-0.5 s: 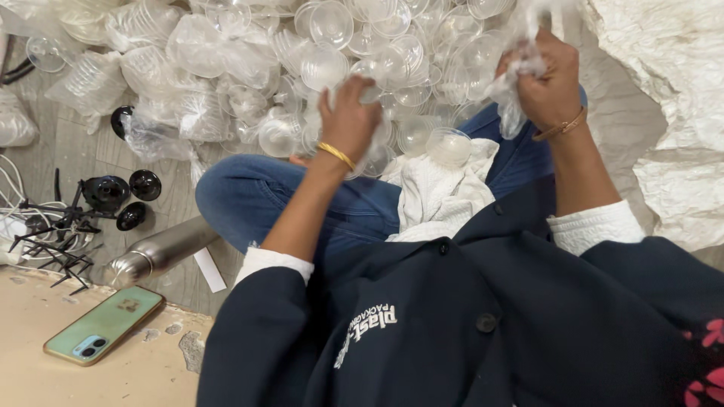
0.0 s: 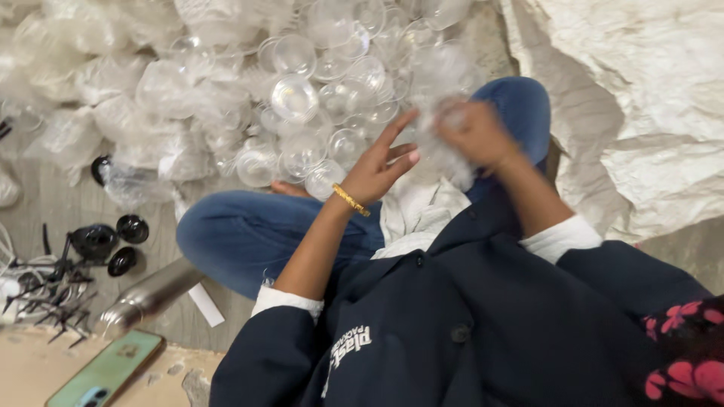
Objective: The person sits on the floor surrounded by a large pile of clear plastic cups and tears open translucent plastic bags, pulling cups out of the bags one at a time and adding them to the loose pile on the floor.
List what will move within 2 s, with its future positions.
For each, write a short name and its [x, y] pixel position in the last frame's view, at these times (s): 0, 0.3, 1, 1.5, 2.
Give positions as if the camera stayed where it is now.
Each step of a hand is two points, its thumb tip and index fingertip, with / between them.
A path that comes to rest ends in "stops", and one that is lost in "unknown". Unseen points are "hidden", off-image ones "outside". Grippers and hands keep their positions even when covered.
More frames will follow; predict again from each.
empty translucent plastic bag: [441, 107] [552, 75] hidden hidden hidden
translucent bag of clear cups: hidden hidden outside outside [365, 33]
left hand: [406, 147]/[407, 113] [397, 118]/[406, 107] [271, 88]/[272, 75] [250, 41]/[253, 31] [369, 54]/[354, 4]
right hand: [444, 124]/[446, 109] [544, 108]/[555, 109] [486, 92]/[485, 68] outside [382, 4]/[378, 12]

